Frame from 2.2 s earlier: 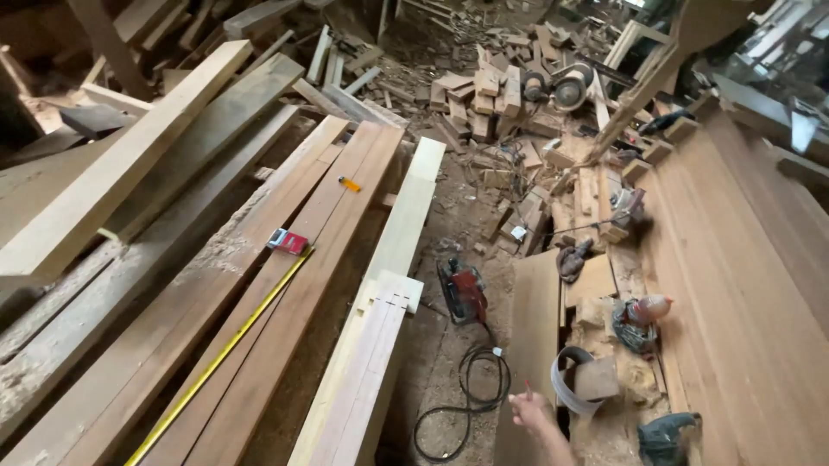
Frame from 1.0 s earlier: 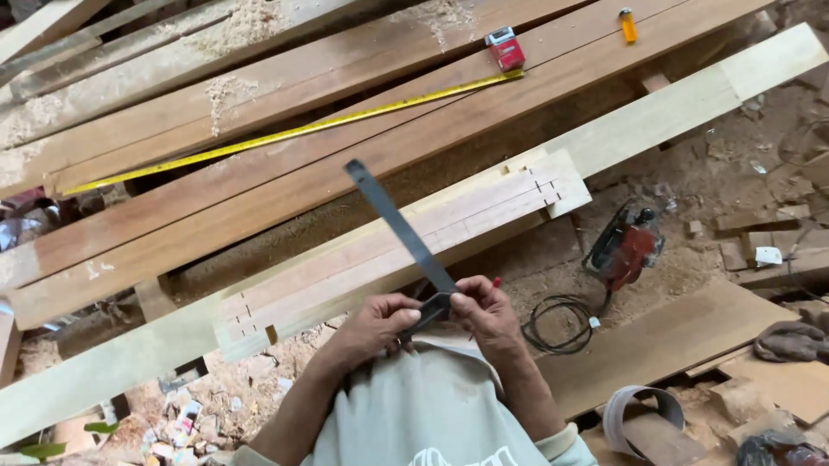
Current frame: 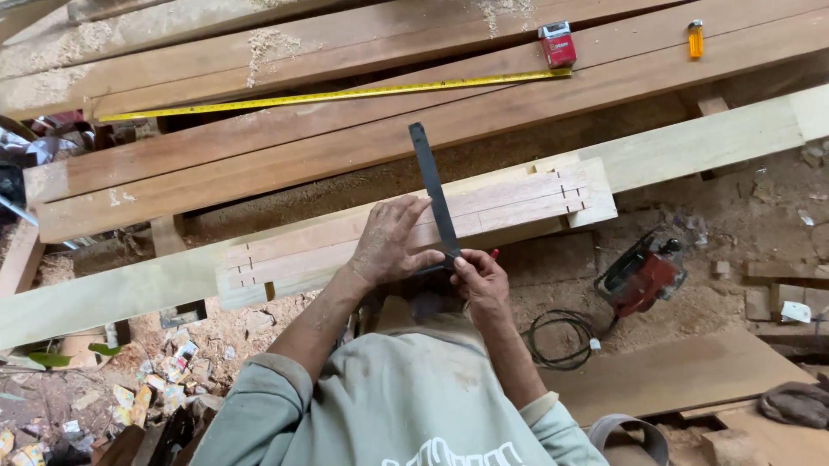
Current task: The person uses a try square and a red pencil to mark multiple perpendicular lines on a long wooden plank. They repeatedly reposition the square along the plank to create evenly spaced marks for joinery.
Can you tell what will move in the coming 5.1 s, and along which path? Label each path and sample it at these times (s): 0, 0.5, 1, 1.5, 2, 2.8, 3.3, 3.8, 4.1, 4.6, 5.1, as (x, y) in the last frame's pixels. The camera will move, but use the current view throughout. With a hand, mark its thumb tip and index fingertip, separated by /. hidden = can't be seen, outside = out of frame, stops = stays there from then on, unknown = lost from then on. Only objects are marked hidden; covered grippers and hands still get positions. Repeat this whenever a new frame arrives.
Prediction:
black metal try square: (439, 207) (432, 195) stops
red pencil: (494, 255) (486, 248) (486, 248) (486, 248) (486, 247) (483, 244) (506, 228) (474, 214) (475, 214) (475, 214) (481, 226)
left hand: (442, 262)/(430, 199) (429, 269)/(436, 211) stops
right hand: (458, 261)/(460, 254) (450, 251)/(452, 246) (451, 252)/(452, 246) (451, 253)/(452, 246) (450, 254)/(451, 247) (450, 252)/(452, 246) (520, 204)/(485, 216) (460, 202)/(462, 200) (460, 200)/(461, 201) (458, 203)/(458, 204) (464, 216)/(462, 217)

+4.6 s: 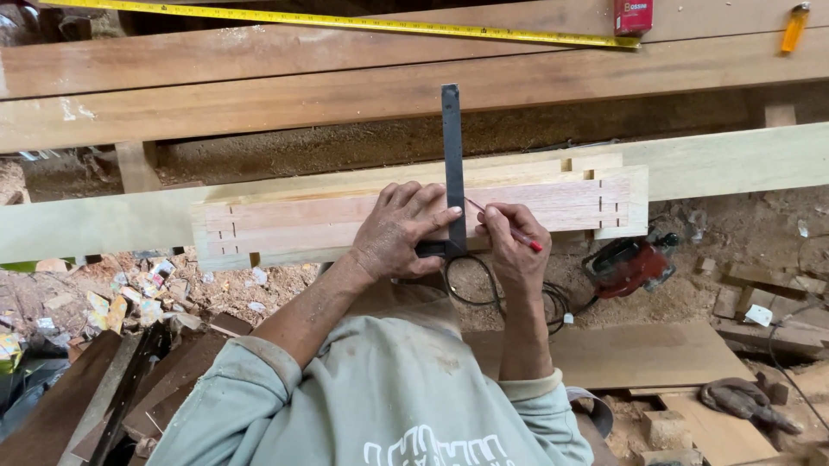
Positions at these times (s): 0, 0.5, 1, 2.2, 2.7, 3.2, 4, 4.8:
red pencil: (504, 224) (508, 239) (503, 222) (491, 248) (493, 248) (495, 248) (497, 246) (506, 226)
right hand: (486, 208)/(486, 207) (491, 224)/(487, 224) (490, 204)/(487, 203) (458, 248)/(457, 244) (457, 250)/(456, 246) (457, 249)/(457, 244) (460, 248)/(460, 244) (495, 210)/(491, 203)

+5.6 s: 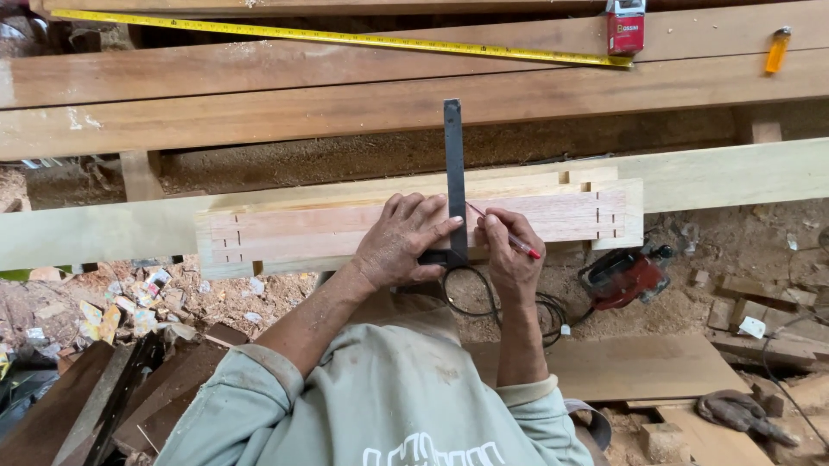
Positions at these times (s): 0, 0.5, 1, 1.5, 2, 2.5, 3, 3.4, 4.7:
black metal try square: (456, 192) (456, 191) (456, 190) (456, 190) (457, 188) (485, 187) (493, 189) (491, 191) (494, 196)
red pencil: (503, 230) (507, 232) (500, 227) (497, 254) (506, 273) (524, 265) (533, 264) (535, 264) (533, 255)
left hand: (443, 268)/(459, 219) (442, 268)/(460, 219) (443, 269)/(460, 219) (441, 269)/(458, 220) (441, 269)/(460, 218) (467, 268)/(490, 219) (475, 268)/(497, 219) (474, 268)/(498, 220) (474, 271)/(496, 226)
right hand: (488, 215)/(486, 211) (491, 218)/(486, 216) (488, 211)/(483, 207) (486, 240)/(483, 237) (496, 258)/(488, 264) (490, 262)/(490, 252) stops

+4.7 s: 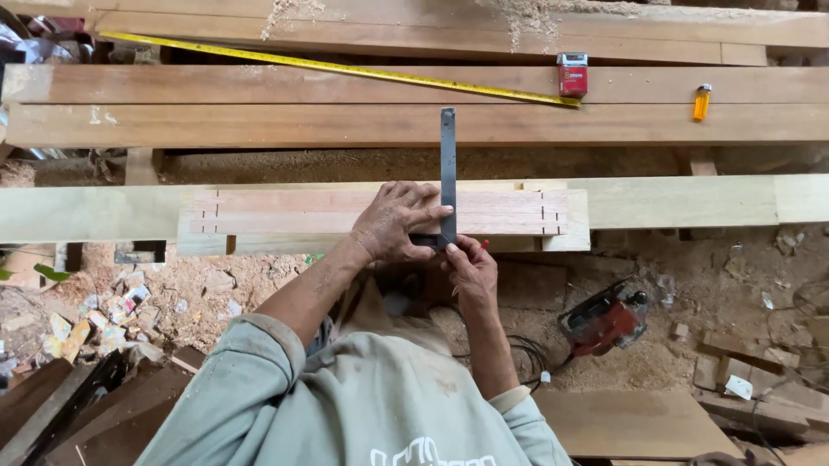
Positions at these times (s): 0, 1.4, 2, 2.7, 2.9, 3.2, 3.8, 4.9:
red pencil: (484, 245) (485, 248) (483, 251) (485, 253) (485, 251) (488, 245) (489, 210) (488, 206)
left hand: (429, 255)/(449, 211) (430, 257)/(451, 212) (430, 255)/(451, 209) (432, 252)/(453, 205) (432, 251)/(452, 205) (431, 251)/(452, 205) (432, 247)/(453, 198) (432, 243)/(452, 194)
right hand: (449, 247)/(449, 239) (449, 249)/(450, 241) (447, 246)/(448, 239) (451, 249)/(451, 240) (452, 248)/(452, 240) (475, 238)/(474, 236) (479, 193)/(481, 189) (473, 189)/(472, 189)

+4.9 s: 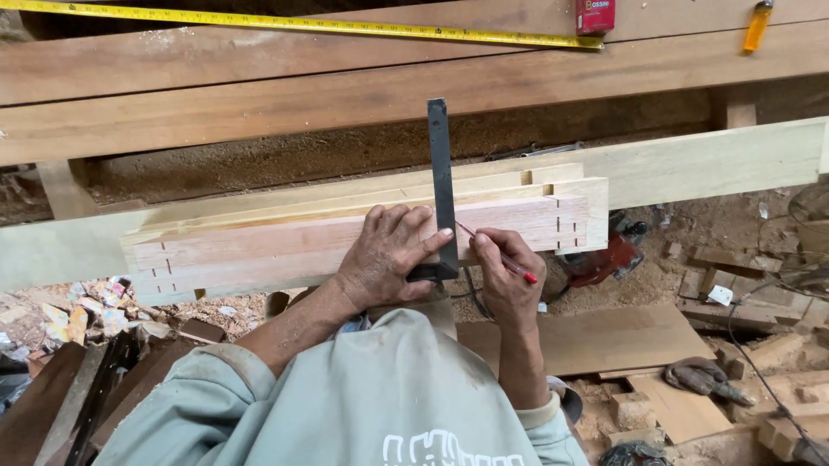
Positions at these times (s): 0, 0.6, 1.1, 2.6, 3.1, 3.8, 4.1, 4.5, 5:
red pencil: (496, 252) (499, 263) (494, 249) (485, 266) (481, 265) (483, 264) (483, 266) (486, 266) (519, 275)
right hand: (477, 232)/(476, 228) (484, 242)/(480, 238) (479, 229)/(477, 226) (450, 277)/(452, 268) (448, 274)/(449, 263) (448, 274)/(449, 262) (450, 275)/(450, 263) (451, 278)/(451, 267) (548, 263)/(496, 255)

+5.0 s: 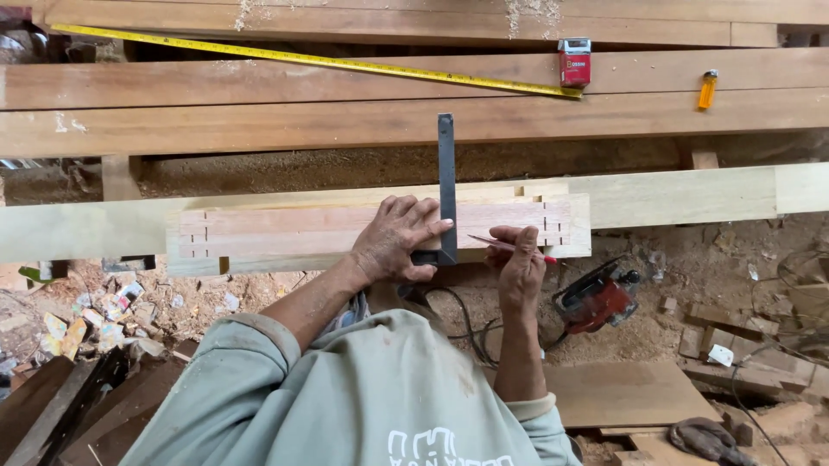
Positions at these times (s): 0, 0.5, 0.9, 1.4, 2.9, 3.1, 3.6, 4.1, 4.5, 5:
red pencil: (512, 247) (492, 234) (493, 232) (492, 231) (489, 230) (488, 230) (521, 267) (481, 262) stops
right hand: (537, 231)/(493, 233) (483, 218)/(478, 217) (483, 217)/(477, 217) (483, 214)/(476, 216) (480, 214)/(474, 215) (480, 213)/(475, 215) (492, 244)/(476, 265) (450, 262)/(448, 257) stops

